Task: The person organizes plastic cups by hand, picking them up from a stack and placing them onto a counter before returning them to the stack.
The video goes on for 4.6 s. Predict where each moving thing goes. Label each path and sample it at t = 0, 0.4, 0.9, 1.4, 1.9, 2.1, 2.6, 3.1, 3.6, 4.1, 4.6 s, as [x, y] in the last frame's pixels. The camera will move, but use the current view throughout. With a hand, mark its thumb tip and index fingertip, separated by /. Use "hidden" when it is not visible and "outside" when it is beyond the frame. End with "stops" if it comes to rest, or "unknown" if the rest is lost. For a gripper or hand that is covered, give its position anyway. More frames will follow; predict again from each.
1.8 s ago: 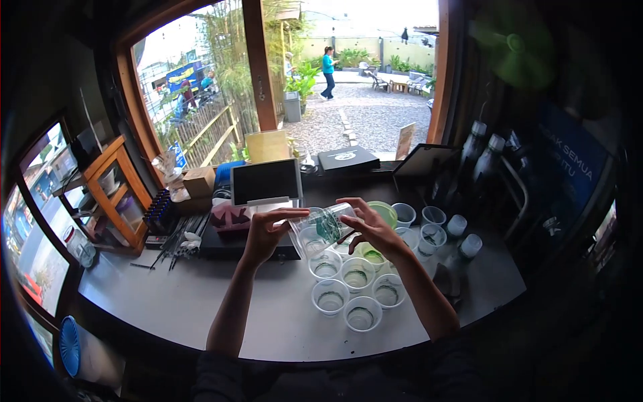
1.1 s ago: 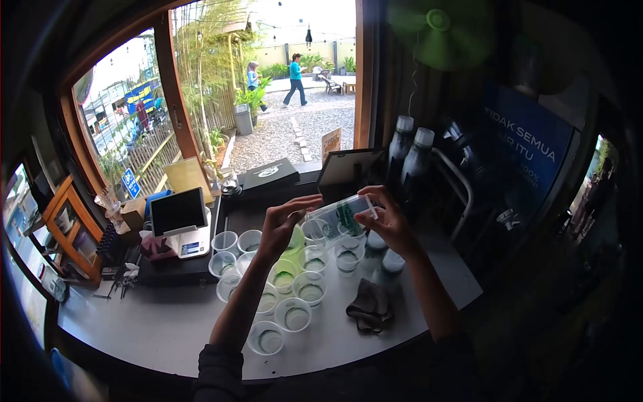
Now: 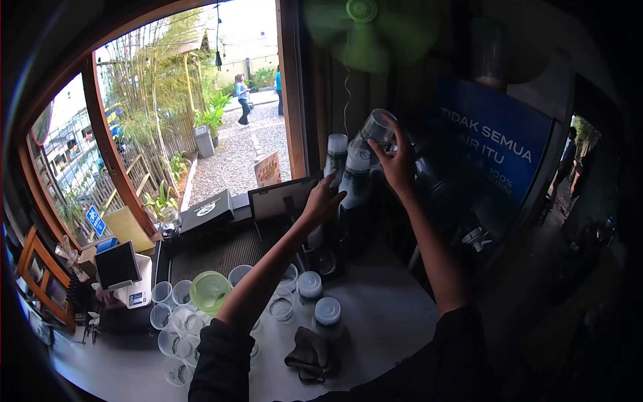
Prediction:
clear plastic cup with green logo: [373, 138] [357, 160] stops
clear plastic cup with green logo: [171, 342] [171, 342] [171, 342] [171, 342] [171, 342] [171, 342] [154, 345] [147, 344] [199, 355] [308, 296] [399, 167]
left hand: [347, 194]/[335, 170] [352, 197]/[340, 163] [342, 207]/[327, 167] [208, 276]/[187, 241] [147, 346]/[146, 329] [164, 360]/[165, 349] [144, 349]/[143, 345] [123, 339]/[134, 338] [172, 368]/[187, 361] [277, 320]/[297, 309] [331, 186]/[320, 170]
right hand: [370, 140]/[384, 115] [354, 165]/[359, 144] [357, 174]/[372, 139] [224, 249]/[216, 222] [159, 343]/[151, 335] [170, 344]/[170, 342] [144, 333]/[143, 324] [141, 364]/[131, 336] [205, 351]/[218, 337] [301, 315]/[349, 285] [394, 172]/[427, 153]

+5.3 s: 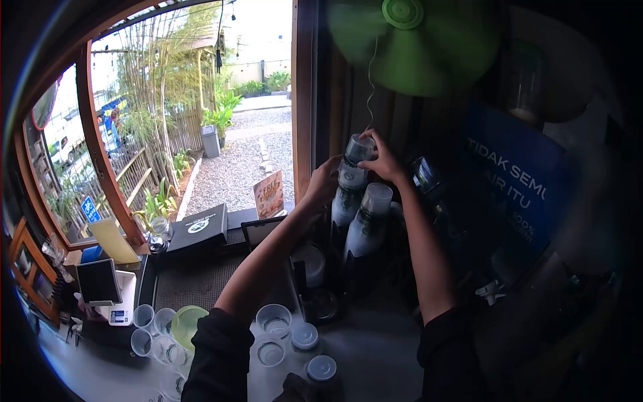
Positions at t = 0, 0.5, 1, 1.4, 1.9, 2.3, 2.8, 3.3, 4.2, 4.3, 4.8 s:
clear plastic cup with green logo: [357, 155] [352, 177] stops
clear plastic cup with green logo: outside outside outside outside outside outside [125, 391] outside [417, 217] [405, 192] [374, 204]
left hand: [338, 175]/[343, 155] [336, 196]/[337, 180] [284, 257]/[276, 222] [168, 354]/[168, 328] outside/[154, 389] [149, 395]/[150, 390] [112, 377]/[117, 375] outside/[154, 394] [347, 246]/[341, 223] [352, 236]/[345, 213] [357, 249]/[349, 220]
right hand: [358, 166]/[360, 138] [354, 169]/[353, 168] [341, 249]/[336, 217] [220, 374]/[206, 351] outside/[154, 397] outside/[161, 401] outside/[123, 397] outside [408, 238]/[453, 203] [398, 211]/[436, 178] [371, 227]/[383, 189]

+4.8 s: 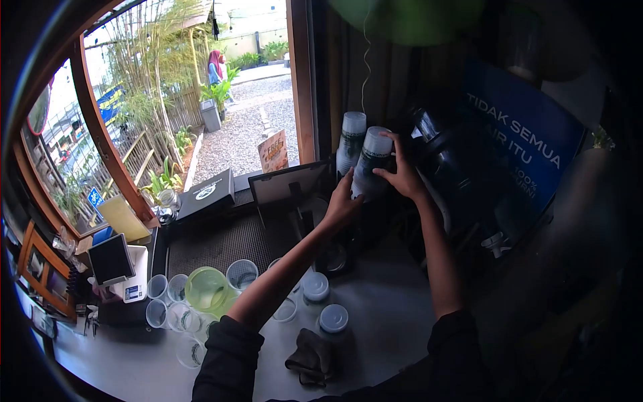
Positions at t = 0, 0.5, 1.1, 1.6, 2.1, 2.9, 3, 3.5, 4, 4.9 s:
clear plastic cup with green logo: [158, 315] [158, 315] [158, 315] [161, 313] [133, 307] [275, 304] [294, 304] [358, 257] [372, 116] [353, 127]
left hand: [362, 196]/[353, 168] [347, 214]/[336, 177] [178, 276]/[174, 255] [164, 330]/[165, 317] [127, 316]/[129, 306] [250, 343]/[261, 311] [269, 325]/[285, 303] [346, 290]/[355, 272] [332, 169]/[322, 148] [348, 182]/[343, 154]
right hand: [374, 172]/[383, 133] [381, 182]/[410, 146] [184, 300]/[175, 276] [172, 341]/[169, 325] [143, 323]/[142, 296] [296, 298]/[309, 287] [319, 312]/[329, 271] [371, 263]/[388, 220] [375, 128]/[398, 98] [349, 120]/[351, 117]

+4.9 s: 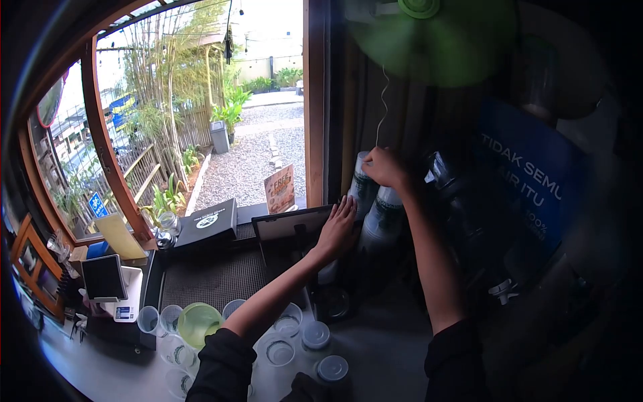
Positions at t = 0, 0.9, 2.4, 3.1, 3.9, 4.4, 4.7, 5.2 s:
clear plastic cup with green logo: [150, 321] [150, 321] [130, 335] [348, 340] [400, 256] [435, 183] [392, 184] [392, 196]
left hand: [357, 228]/[353, 199] [159, 339]/[157, 315] [103, 349]/[100, 341] [297, 384]/[311, 346] [357, 262]/[365, 243] [373, 239]/[358, 207] [380, 246]/[366, 212] [376, 270]/[366, 227]
right hand: [363, 164]/[365, 160] [182, 356]/[161, 335] [129, 365]/[130, 335] [369, 362]/[394, 324] [427, 268]/[439, 226] [442, 198]/[467, 169] [391, 189]/[400, 159] [391, 209]/[413, 175]

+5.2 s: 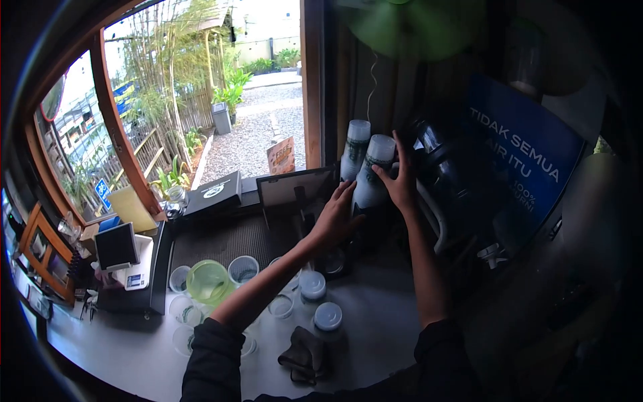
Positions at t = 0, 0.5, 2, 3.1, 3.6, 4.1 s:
clear plastic cup with green logo: [199, 384] [199, 384] [198, 374] [413, 248] [376, 148] [378, 155]
left hand: [364, 220]/[355, 181] [186, 277]/[178, 237] [164, 389]/[175, 378] [314, 267]/[314, 247] [373, 197]/[347, 173] [378, 211]/[357, 176]
right hand: [377, 164]/[394, 135] [248, 271]/[260, 236] [189, 390]/[205, 373] [410, 273]/[458, 237] [378, 154]/[379, 125] [371, 169]/[388, 133]

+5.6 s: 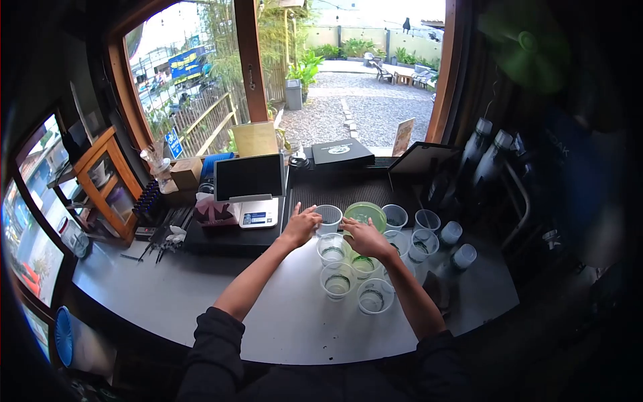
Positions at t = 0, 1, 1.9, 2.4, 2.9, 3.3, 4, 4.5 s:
clear plastic cup with green logo: [328, 218] [384, 221] [514, 187] [528, 123] [482, 126] [487, 126] [486, 131] [486, 131]
left hand: [316, 229]/[319, 224] [374, 247]/[382, 233] [500, 204]/[499, 195] [483, 154]/[472, 139] [484, 132]/[476, 112] [487, 133]/[480, 131] [422, 175]/[421, 171] [313, 255]/[333, 245]
right hand: [345, 238]/[341, 228] [405, 219]/[401, 217] [519, 202]/[537, 182] [524, 131]/[541, 126] [481, 126]/[484, 115] [489, 120]/[487, 122] [463, 170]/[461, 163] [366, 268]/[358, 259]

